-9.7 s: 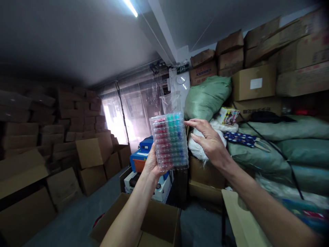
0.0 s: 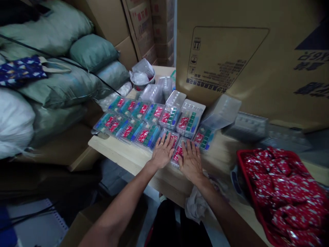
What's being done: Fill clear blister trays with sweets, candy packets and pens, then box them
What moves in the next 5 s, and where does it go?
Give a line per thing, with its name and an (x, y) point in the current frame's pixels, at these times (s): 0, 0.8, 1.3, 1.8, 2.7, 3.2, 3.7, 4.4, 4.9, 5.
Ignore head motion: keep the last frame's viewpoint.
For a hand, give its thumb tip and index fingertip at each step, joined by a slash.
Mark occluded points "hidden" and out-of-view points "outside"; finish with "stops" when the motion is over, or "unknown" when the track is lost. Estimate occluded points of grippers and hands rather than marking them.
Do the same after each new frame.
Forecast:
stack of filled clear blister trays: (184, 154) (177, 155) (176, 155) (175, 155) (176, 160) (176, 160) (176, 160) (192, 166) (193, 162) (194, 162)
left hand: (172, 148)/(174, 136) (157, 141)/(157, 131) (158, 143)/(159, 134) (156, 139)/(156, 130) (160, 129)/(159, 121) (115, 156)/(118, 153) (158, 175)/(160, 173) unknown
right hand: (180, 156)/(183, 143) (168, 149)/(166, 138) (166, 150)/(165, 139) (164, 147)/(164, 136) (165, 133)/(168, 123) (154, 155)/(154, 143) (192, 183)/(194, 177) (204, 164)/(200, 157) (209, 158)/(205, 160) (210, 156)/(204, 159)

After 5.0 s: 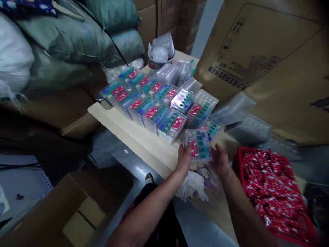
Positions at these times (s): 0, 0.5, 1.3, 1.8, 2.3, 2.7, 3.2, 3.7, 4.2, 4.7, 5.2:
stack of filled clear blister trays: (197, 145) (196, 147) (193, 149) (193, 150) (192, 150) (192, 150) (195, 149) (193, 152) (193, 152) (192, 151) (193, 150)
filled clear blister tray: hidden hidden (199, 151) (199, 151) (151, 152) (152, 150) (152, 150) hidden hidden hidden hidden
filled clear blister tray: hidden hidden hidden hidden (195, 150) (195, 150) (200, 150) (153, 153) (154, 149) stops
right hand: (212, 145)/(205, 147) (203, 147)/(201, 153) (209, 157)/(208, 149) (212, 157)/(210, 149) (205, 153)/(205, 147) (204, 154)/(203, 147) (209, 157)/(209, 147) (160, 163)/(161, 153) (159, 159)/(159, 152) (203, 155)/(202, 149) (208, 158)/(207, 152)

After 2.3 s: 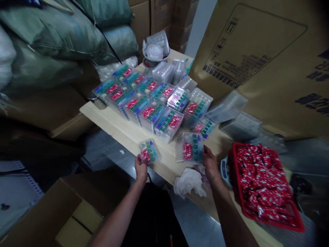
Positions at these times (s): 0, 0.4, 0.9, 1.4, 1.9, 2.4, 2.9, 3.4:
filled clear blister tray: (192, 148) (192, 148) (197, 147) (151, 152) (151, 148) (153, 149) (153, 149) hidden
filled clear blister tray: hidden hidden hidden (192, 149) (192, 149) (190, 148) (195, 148) (152, 152)
left hand: (145, 158)/(142, 154) (163, 154)/(160, 147) (192, 155)/(190, 145) (146, 161)/(144, 155) (145, 154)/(145, 153) (184, 153)/(181, 146) (193, 156)/(190, 146) (147, 161)/(145, 154)
right hand: (202, 150)/(201, 145) (201, 151)/(200, 144) (206, 153)/(205, 145) (158, 162)/(159, 152) (156, 158)/(156, 151) (200, 152)/(199, 146) (205, 154)/(204, 149) (159, 160)/(162, 150)

